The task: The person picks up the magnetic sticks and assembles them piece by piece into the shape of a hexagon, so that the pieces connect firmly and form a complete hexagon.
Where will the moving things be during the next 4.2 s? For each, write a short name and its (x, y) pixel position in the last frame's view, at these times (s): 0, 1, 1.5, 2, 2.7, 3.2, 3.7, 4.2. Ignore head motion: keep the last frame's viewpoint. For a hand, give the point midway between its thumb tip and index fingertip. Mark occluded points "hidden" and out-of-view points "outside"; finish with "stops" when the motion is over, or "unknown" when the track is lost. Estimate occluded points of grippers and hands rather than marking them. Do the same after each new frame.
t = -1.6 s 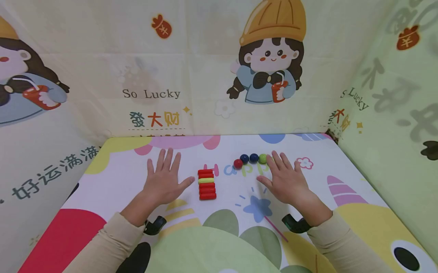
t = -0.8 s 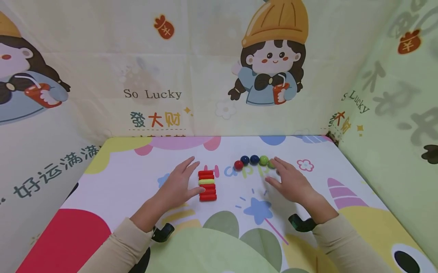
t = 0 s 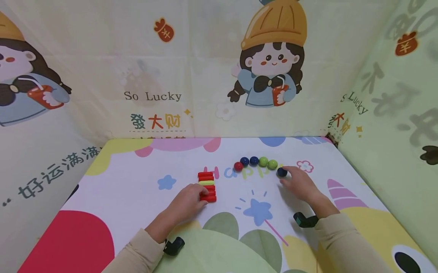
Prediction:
dark blue magnetic ball: (282, 172) (280, 178) (274, 184) (269, 191) (268, 193) (271, 194) (275, 194) (277, 193)
red magnetic stick: (208, 199) (223, 205) (239, 195) (250, 194) (256, 193) (259, 193) (262, 193) (264, 193)
left hand: (206, 203) (224, 209) (240, 199) (250, 196) (256, 196) (259, 195) (253, 185) (242, 170)
right hand: (284, 175) (281, 179) (275, 185) (269, 192) (268, 195) (265, 196) (267, 197) (270, 197)

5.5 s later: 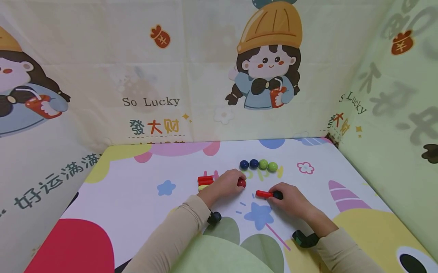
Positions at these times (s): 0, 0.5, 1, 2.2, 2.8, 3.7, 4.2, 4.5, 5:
red magnetic stick: (264, 194) (264, 194) (264, 194) (268, 193) (270, 194) stops
red magnetic ball: (242, 183) (248, 188) (251, 190) (256, 192) (258, 192) stops
red magnetic stick: (206, 198) (206, 198) (206, 198) (206, 198) (209, 198) (213, 202) (230, 191) (245, 190) (252, 192)
left hand: (245, 186) (251, 191) (255, 193) (227, 188) (209, 200) (215, 209) (232, 197) (247, 194) (254, 195)

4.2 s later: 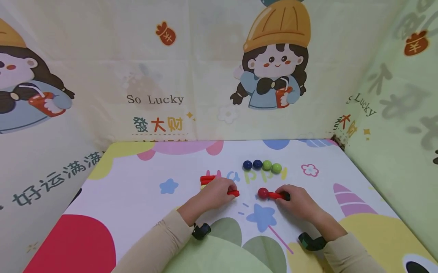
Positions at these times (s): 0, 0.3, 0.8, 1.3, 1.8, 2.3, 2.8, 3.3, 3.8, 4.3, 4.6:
red magnetic stick: (274, 195) (276, 196) (276, 195) (280, 195) (283, 193) (284, 193) (284, 193) hidden hidden hidden hidden
red magnetic ball: (263, 193) (264, 194) (265, 194) (271, 193) (274, 192) (275, 191) stops
red magnetic stick: (233, 193) (248, 192) (255, 194) (261, 192) (262, 191) (263, 191) (263, 191) (265, 190) stops
dark blue magnetic ball: (248, 165) (248, 165) (248, 165) (248, 165) (248, 165) (247, 166) (245, 170) (244, 174) (245, 179) (250, 182) (252, 183)
left hand: (235, 198) (250, 195) (257, 197) (262, 193) (248, 169) (247, 168) (247, 170) (247, 176) (249, 182) (254, 186) (255, 187)
right hand: (277, 200) (279, 200) (278, 200) (271, 195) (274, 194) (275, 193) stops

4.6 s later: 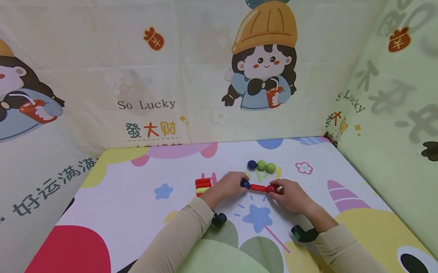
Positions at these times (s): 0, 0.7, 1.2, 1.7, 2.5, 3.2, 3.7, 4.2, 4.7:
red magnetic stick: (204, 195) (204, 195) (204, 195) (206, 195) (217, 204) (234, 191) (238, 191) (241, 189) (243, 187)
left hand: (249, 188) (249, 186) (216, 185) (206, 198) (220, 209) (238, 194) (240, 194) (242, 193) (244, 190)

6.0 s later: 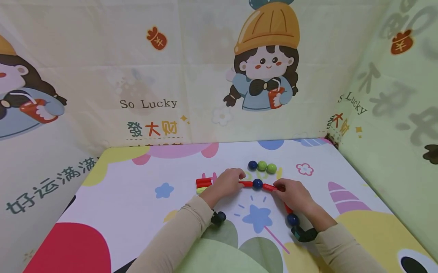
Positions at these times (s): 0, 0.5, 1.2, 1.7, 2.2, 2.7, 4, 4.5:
dark blue magnetic ball: (253, 165) (253, 165) (253, 165) (253, 165) (247, 166) (234, 170) (235, 178) (239, 180)
left hand: (244, 184) (222, 180) (215, 179) (249, 168) (248, 166) (236, 171) (237, 181) (242, 183)

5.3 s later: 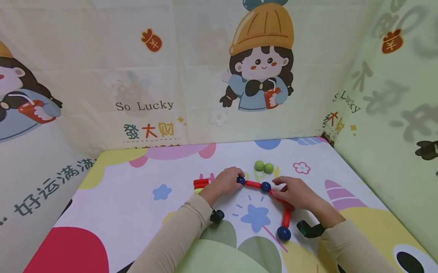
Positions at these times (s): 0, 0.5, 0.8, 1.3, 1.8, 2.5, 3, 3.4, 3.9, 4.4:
dark blue magnetic ball: (283, 234) (282, 236) (280, 239) (280, 240) (280, 242) stops
red magnetic stick: (286, 218) (287, 222) (287, 226) (290, 228) (290, 231) stops
red magnetic ball: (289, 206) (291, 210) (295, 215) (298, 219) (299, 221) stops
red magnetic stick: (276, 196) (280, 201) (285, 204) (288, 208) (290, 208) stops
dark blue magnetic ball: (266, 187) (269, 188) (274, 189) (279, 192) (281, 193) stops
red magnetic stick: (253, 184) (256, 185) (261, 186) (266, 188) (268, 188) stops
dark blue magnetic ball: (241, 180) (244, 181) (249, 183) (253, 184) (255, 184) stops
yellow-green magnetic stick: hidden (202, 191) (202, 191) (202, 191) (202, 191) (205, 194) (225, 189) (239, 181) (248, 182) (247, 184)
left hand: (243, 183) (247, 184) (252, 185) (238, 179) (206, 190) (206, 197) (228, 192) (243, 184) (249, 185) (249, 187)
right hand: (273, 192) (270, 190) (274, 192) (279, 194) (281, 196) stops

